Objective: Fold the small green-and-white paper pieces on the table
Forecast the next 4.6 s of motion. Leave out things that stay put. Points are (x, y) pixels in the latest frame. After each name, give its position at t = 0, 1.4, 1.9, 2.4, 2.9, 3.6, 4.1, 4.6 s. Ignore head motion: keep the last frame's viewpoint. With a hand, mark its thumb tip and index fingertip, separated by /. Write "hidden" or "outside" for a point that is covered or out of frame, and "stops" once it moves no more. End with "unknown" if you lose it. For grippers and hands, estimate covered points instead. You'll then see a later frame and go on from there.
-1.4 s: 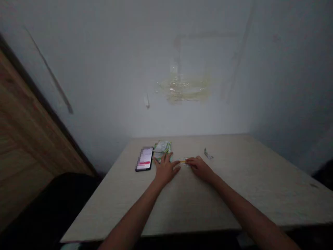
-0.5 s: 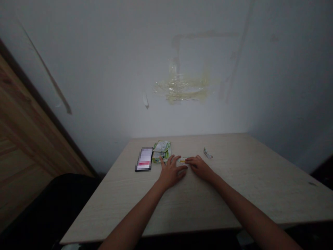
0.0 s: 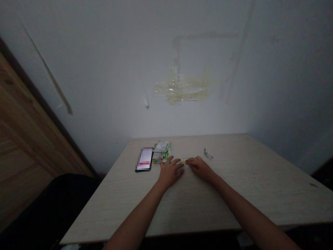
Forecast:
right hand: (191, 166)/(184, 164) (189, 168)/(185, 167) (191, 164)/(186, 163) (190, 165)/(187, 164) (192, 161)/(190, 159) (191, 165)/(186, 162) stops

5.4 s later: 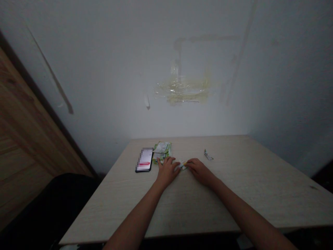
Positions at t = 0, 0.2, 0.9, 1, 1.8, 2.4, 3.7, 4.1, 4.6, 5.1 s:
right hand: (190, 168)/(184, 166) (191, 168)/(184, 166) (190, 169)/(183, 167) (190, 169)/(183, 167) (186, 171)/(184, 168) (186, 167)/(186, 168) (187, 165)/(187, 165) (190, 163)/(189, 163) stops

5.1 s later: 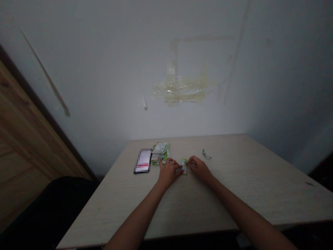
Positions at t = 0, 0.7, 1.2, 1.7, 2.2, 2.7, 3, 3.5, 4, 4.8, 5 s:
right hand: (191, 165)/(189, 164) (189, 162)/(188, 162) (189, 161)/(186, 160) (187, 165)/(186, 164) (186, 164)/(186, 164) (186, 165)/(187, 164) (186, 167)/(186, 163) (187, 172)/(185, 164) (189, 167)/(186, 167) (188, 163)/(186, 162) (189, 162)/(186, 160)

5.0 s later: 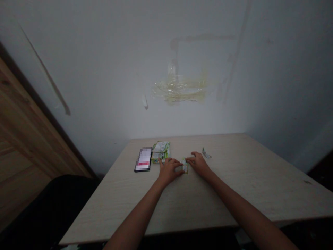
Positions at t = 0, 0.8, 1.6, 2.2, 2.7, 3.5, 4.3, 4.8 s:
left hand: (184, 172)/(184, 165) (180, 169)/(180, 163) (179, 168)/(179, 168) (178, 166)/(177, 167) (178, 167)/(178, 165) (183, 171)/(185, 168) stops
right hand: (189, 161)/(186, 159) (189, 163)/(189, 162) (188, 165)/(186, 166) (187, 163)/(185, 164) (187, 164)/(185, 163) (189, 163)/(187, 161) (187, 166)/(187, 161) (187, 167)/(187, 161)

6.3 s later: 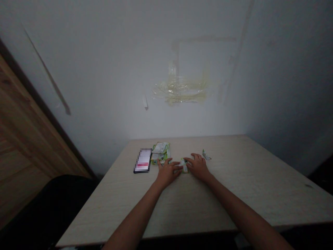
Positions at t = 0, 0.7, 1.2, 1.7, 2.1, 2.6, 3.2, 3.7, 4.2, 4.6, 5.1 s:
small folded green-and-white paper: (185, 165) (185, 167) (183, 167) (182, 163) (183, 163) (183, 166) (186, 175) (184, 174) (184, 171) (185, 169) (183, 168)
left hand: (181, 172)/(183, 168) (181, 172)/(179, 163) (177, 169)/(178, 163) (176, 165)/(177, 163) (176, 165)/(177, 162) (179, 169)/(178, 165) (181, 171)/(180, 166) stops
right hand: (187, 164)/(185, 158) (189, 165)/(189, 160) (188, 166)/(190, 163) (190, 162)/(190, 162) (189, 167)/(189, 167) (186, 167)/(185, 168) (188, 166)/(187, 165) (189, 166)/(187, 164) (189, 166)/(188, 166) (189, 164)/(190, 165) (188, 167)/(188, 167)

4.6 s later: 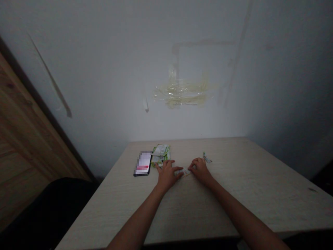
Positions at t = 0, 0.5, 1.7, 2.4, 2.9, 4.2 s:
small folded green-and-white paper: (185, 172) (183, 171) (181, 168) stops

